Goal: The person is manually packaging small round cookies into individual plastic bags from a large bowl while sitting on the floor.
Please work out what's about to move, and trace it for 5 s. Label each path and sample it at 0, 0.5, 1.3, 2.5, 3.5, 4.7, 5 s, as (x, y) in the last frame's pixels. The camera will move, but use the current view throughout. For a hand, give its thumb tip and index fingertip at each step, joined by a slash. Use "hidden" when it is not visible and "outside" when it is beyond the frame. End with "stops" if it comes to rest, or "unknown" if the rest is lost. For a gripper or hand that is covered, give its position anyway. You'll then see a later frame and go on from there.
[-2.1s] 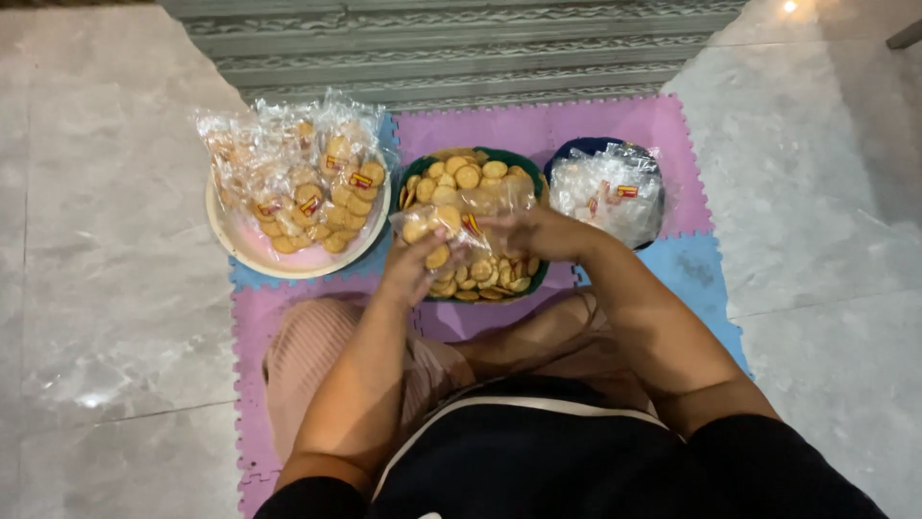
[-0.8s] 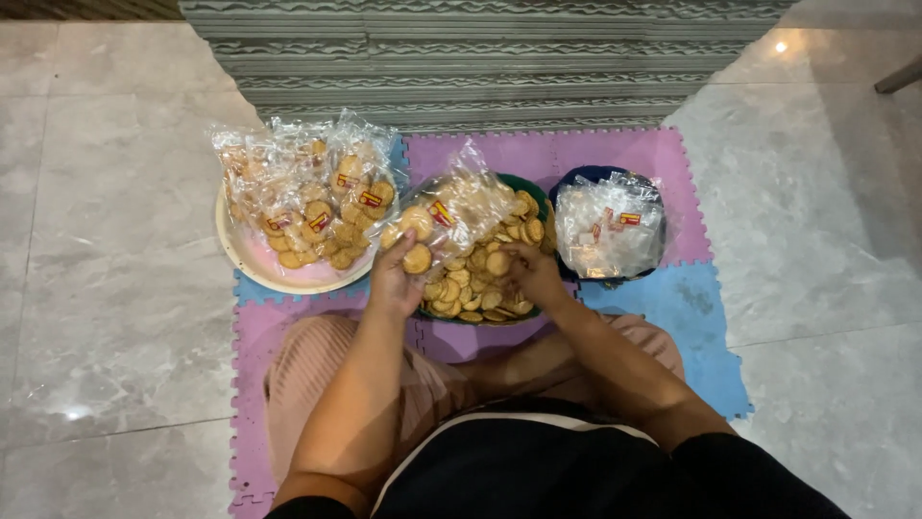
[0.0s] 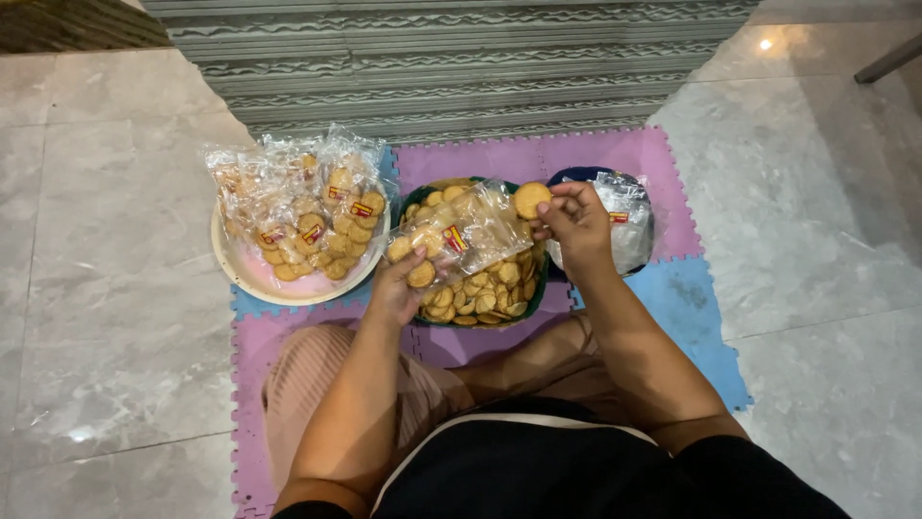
clear plastic cookie bag with red and yellow label: (455, 238) (461, 245) (465, 250) (461, 252) (431, 222) (436, 216) (440, 225)
small round cookie: (532, 200) (510, 236) (485, 256) (459, 266) (422, 247) stops
small round cookie: hidden hidden hidden hidden hidden (500, 259) (537, 196)
left hand: (420, 251)/(417, 244) (428, 256)/(425, 247) (440, 262)/(434, 250) (440, 263)/(434, 250) (404, 242)/(399, 234) stops
right hand: (542, 203)/(554, 189) (516, 225)/(517, 217) (498, 262)/(493, 236) (495, 266)/(480, 256) (514, 201)/(510, 188) (501, 271)/(503, 243) (549, 200)/(560, 178)

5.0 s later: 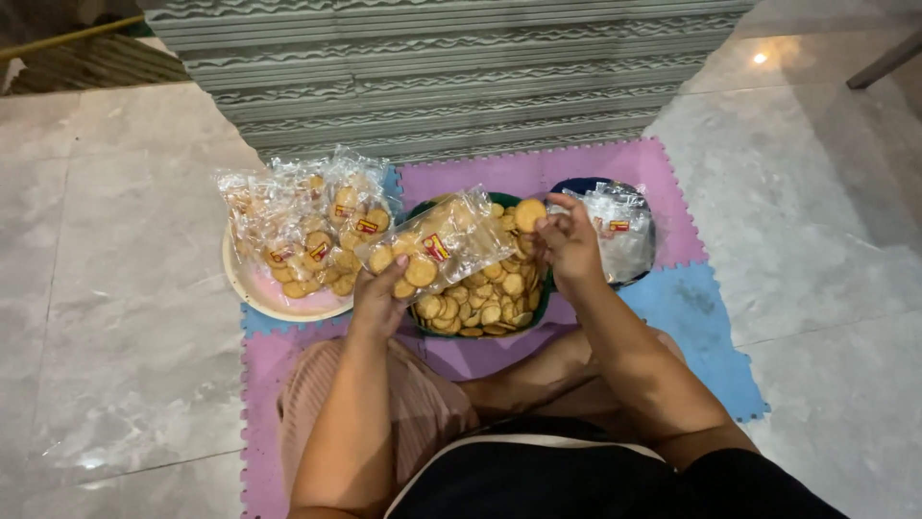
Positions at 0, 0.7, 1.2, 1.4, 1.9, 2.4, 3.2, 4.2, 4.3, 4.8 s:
clear plastic cookie bag with red and yellow label: (438, 247) (460, 261) (468, 266) (471, 270) (471, 266) (459, 262) (433, 230) (453, 241) (459, 242) (462, 249)
small round cookie: (421, 270) (443, 280) (450, 284) (455, 287) (465, 287) hidden hidden hidden hidden hidden
small round cookie: (530, 215) (502, 253) (495, 262) (488, 264) (472, 260) (462, 253) hidden hidden hidden hidden
small round cookie: hidden hidden hidden hidden hidden hidden hidden (534, 209) (536, 206) (516, 237)
left hand: (399, 267)/(395, 255) (426, 270)/(421, 258) (439, 278)/(435, 263) (444, 278)/(438, 262) (453, 283)/(445, 270) (454, 276)/(439, 264) (413, 255)/(408, 252) (430, 258)/(418, 251) (434, 262)/(422, 251) (445, 264)/(432, 249)
right hand: (542, 219)/(552, 197) (513, 249)/(515, 234) (529, 262)/(513, 252) (526, 262)/(509, 253) (494, 274)/(489, 245) (483, 255)/(478, 236) (440, 315)/(437, 302) (544, 215)/(558, 200) (546, 210)/(560, 196) (523, 234)/(522, 218)

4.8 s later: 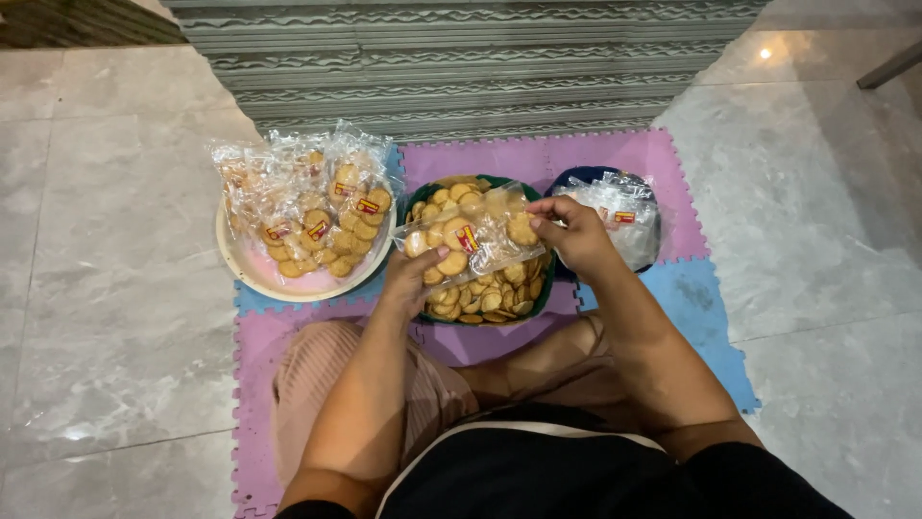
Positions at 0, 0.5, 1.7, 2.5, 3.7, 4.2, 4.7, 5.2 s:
small round cookie: (523, 228) (554, 205) (516, 242) (493, 253) (489, 253) (489, 257) (491, 257) (510, 246)
left hand: (448, 252)/(435, 236) (443, 253)/(433, 239) (451, 258)/(437, 241) (454, 262)/(439, 242) stops
right hand: (530, 224)/(530, 208) (574, 199)/(570, 191) (519, 234)/(512, 217) (505, 259)/(500, 230) (516, 258)/(510, 245) (498, 260)/(501, 251) (509, 255)/(507, 249) (521, 245)/(518, 241)

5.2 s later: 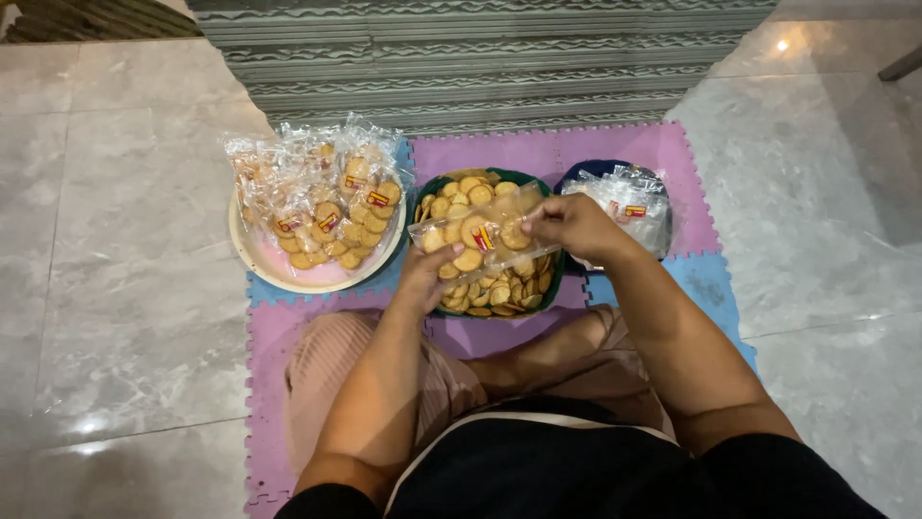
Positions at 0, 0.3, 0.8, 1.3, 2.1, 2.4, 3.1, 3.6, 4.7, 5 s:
clear plastic cookie bag with red and yellow label: (483, 236) (482, 238) (485, 239) (495, 270) (491, 265) (491, 264) (492, 259) (486, 264) (480, 258) (441, 231)
small round cookie: (516, 234) (498, 246) (493, 245) hidden hidden hidden hidden hidden hidden hidden
left hand: (465, 253)/(453, 230) (466, 255)/(452, 232) (467, 253)/(458, 239) (483, 291)/(488, 267) (490, 288)/(484, 263) (495, 290)/(488, 262) (491, 276)/(480, 251) (488, 299)/(489, 247) (485, 273)/(481, 245) (442, 247)/(432, 224)
right hand: (527, 232)/(524, 229) (510, 242)/(508, 231) (517, 245)/(511, 237) (517, 247)/(509, 246) (503, 264)/(502, 253) (505, 255)/(499, 247) (505, 245)/(500, 236) (513, 234)/(493, 238) (500, 236)/(492, 237) (508, 169)/(511, 152)

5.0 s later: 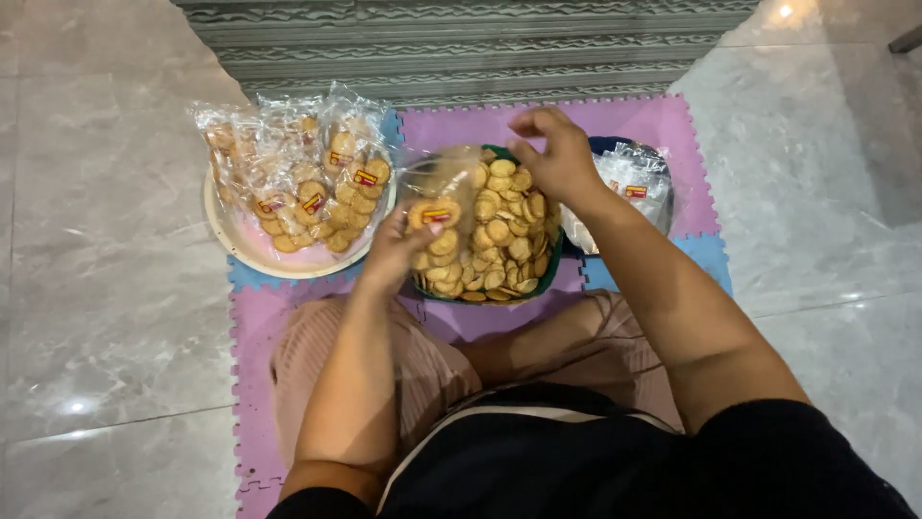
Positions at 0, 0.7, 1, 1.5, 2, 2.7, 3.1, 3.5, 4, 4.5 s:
clear plastic cookie bag with red and yellow label: (438, 213) (450, 223) (454, 228) (468, 245) (471, 252) (478, 257) (476, 258) (479, 251) (488, 264) (513, 265)
small round cookie: hidden hidden (521, 207) (523, 179) (495, 215) (489, 236) (486, 243) (485, 236) (489, 252) (514, 249)
left hand: (440, 230)/(428, 205) (452, 236)/(448, 215) (450, 241)/(446, 221) (467, 268)/(469, 235) (472, 273)/(477, 242) (476, 281)/(478, 246) (476, 278)/(479, 243) (475, 251)/(476, 235) (482, 245)/(483, 232) (510, 222)/(511, 222)
right hand: (509, 146)/(513, 128) (524, 248)/(522, 235) (531, 207)/(531, 205) (537, 180)/(541, 166) (503, 218)/(499, 201) (504, 216)/(497, 219) (495, 245)/(490, 231) (498, 235)/(493, 219) (496, 241)/(497, 214) (520, 225)/(525, 216)

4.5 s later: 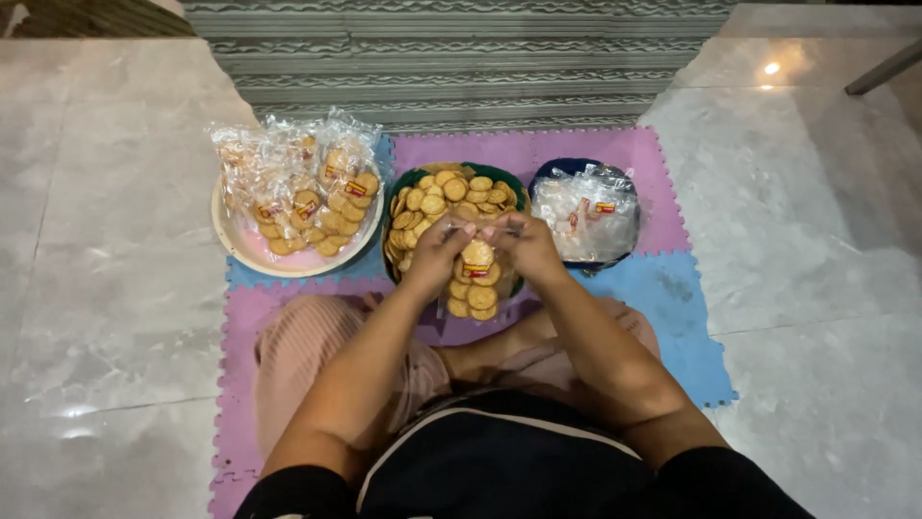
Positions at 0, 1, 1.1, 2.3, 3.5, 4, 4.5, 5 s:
clear plastic cookie bag with red and yellow label: (475, 270) (532, 223) (535, 221) (499, 241) (447, 300) (449, 306) (446, 288) (444, 284)
small round cookie: (477, 255) (536, 201) (538, 200) (497, 220) (445, 280) (444, 291) (445, 274) (442, 271)
left hand: (470, 228)/(473, 229) (523, 182)/(519, 180) (531, 183)/(528, 182) (491, 183)/(487, 186) (403, 249)/(412, 254) (421, 263)/(427, 265) (420, 244)/(423, 252) (436, 249)/(433, 251)
right hand: (484, 234)/(489, 227) (546, 166)/(548, 163) (548, 163)/(551, 162) (522, 176)/(518, 182) (465, 234)/(467, 249) (455, 240)/(461, 258) (465, 246)/(470, 252) (433, 245)/(448, 247)

